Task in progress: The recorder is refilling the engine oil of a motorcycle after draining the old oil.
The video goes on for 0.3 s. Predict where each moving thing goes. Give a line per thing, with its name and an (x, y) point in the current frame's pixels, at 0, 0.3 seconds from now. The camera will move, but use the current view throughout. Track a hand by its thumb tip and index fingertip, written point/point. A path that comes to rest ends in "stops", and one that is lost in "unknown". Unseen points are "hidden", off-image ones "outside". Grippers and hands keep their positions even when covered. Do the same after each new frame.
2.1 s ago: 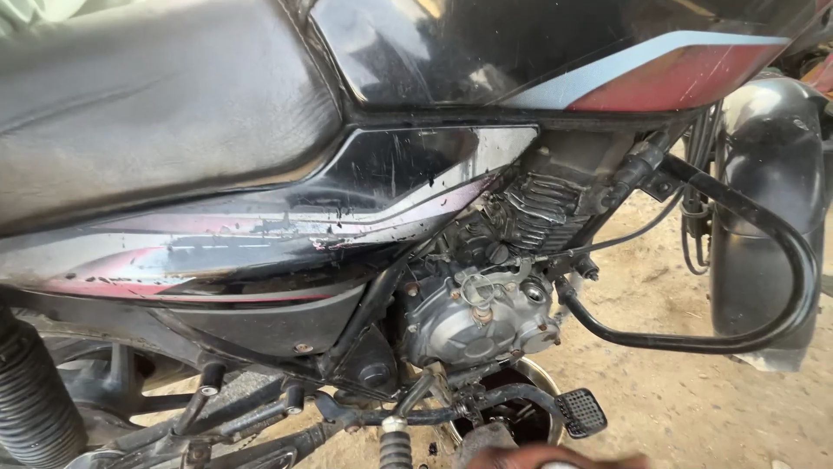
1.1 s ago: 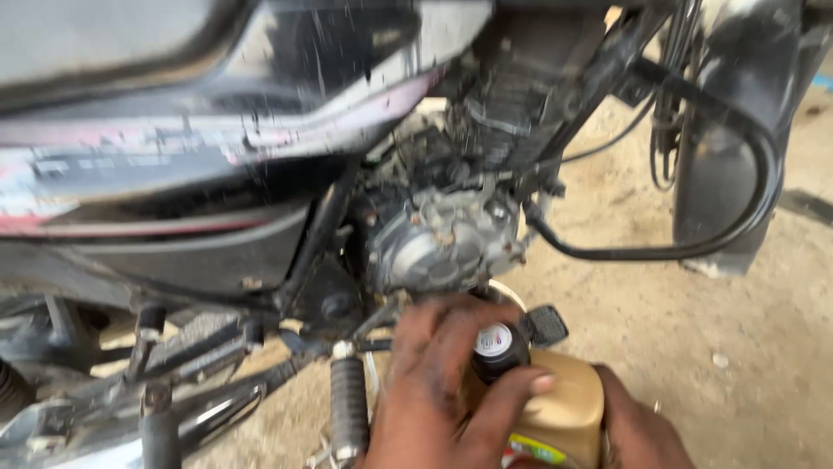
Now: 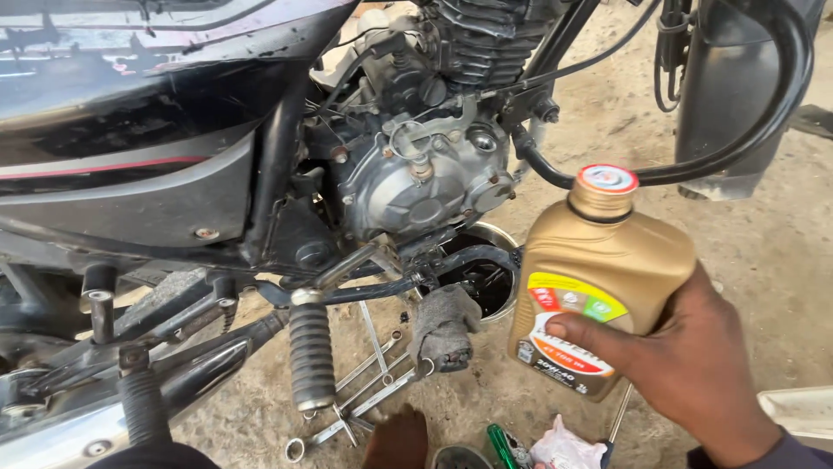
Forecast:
right hand: (567, 323)/(616, 246) (556, 337)/(597, 260)

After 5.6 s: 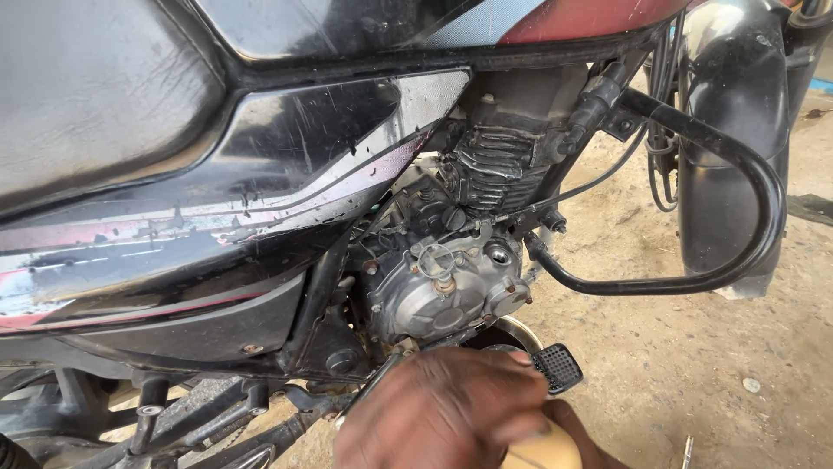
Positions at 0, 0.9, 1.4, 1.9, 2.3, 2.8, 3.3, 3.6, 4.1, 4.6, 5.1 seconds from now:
gold engine oil bottle: hidden hidden hidden (637, 417) (634, 423) (643, 397) (623, 306) (617, 310) (586, 301) stops
left hand: (551, 413)/(517, 384) (359, 303)/(407, 308) unknown

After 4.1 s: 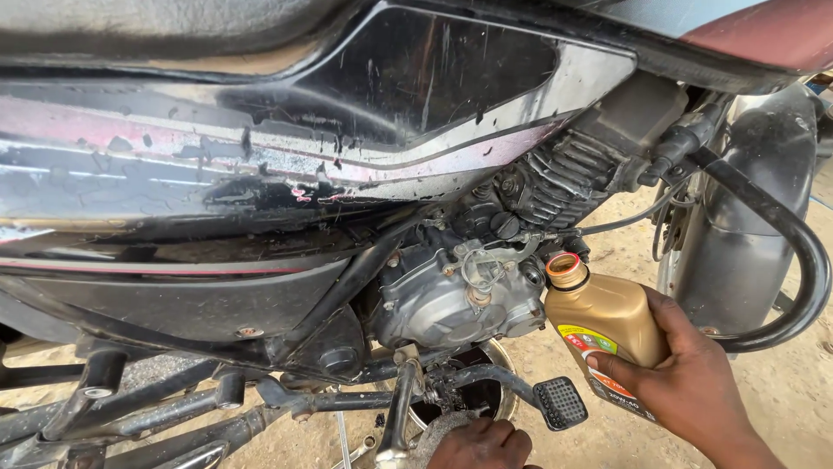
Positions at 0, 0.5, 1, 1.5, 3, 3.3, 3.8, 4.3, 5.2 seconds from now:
gold engine oil bottle: (608, 334) (606, 331) (605, 328) (608, 326) (608, 324) (610, 322) stops
left hand: (524, 465)/(508, 454) outside/(507, 454) outside/(508, 454) outside/(508, 451) stops
right hand: (589, 356)/(629, 296) (592, 358)/(624, 279) (594, 360)/(626, 272) (598, 361)/(628, 270) (601, 364)/(633, 269) (604, 363)/(637, 266) (605, 361)/(639, 266) stops

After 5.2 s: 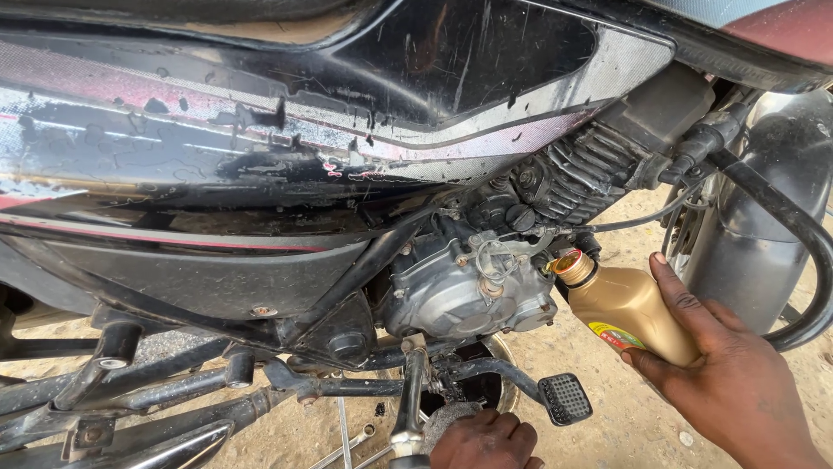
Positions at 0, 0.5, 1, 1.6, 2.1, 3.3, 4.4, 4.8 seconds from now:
left hand: outside/(516, 446) outside/(514, 446) outside/(516, 445) (528, 463)/(513, 442) stops

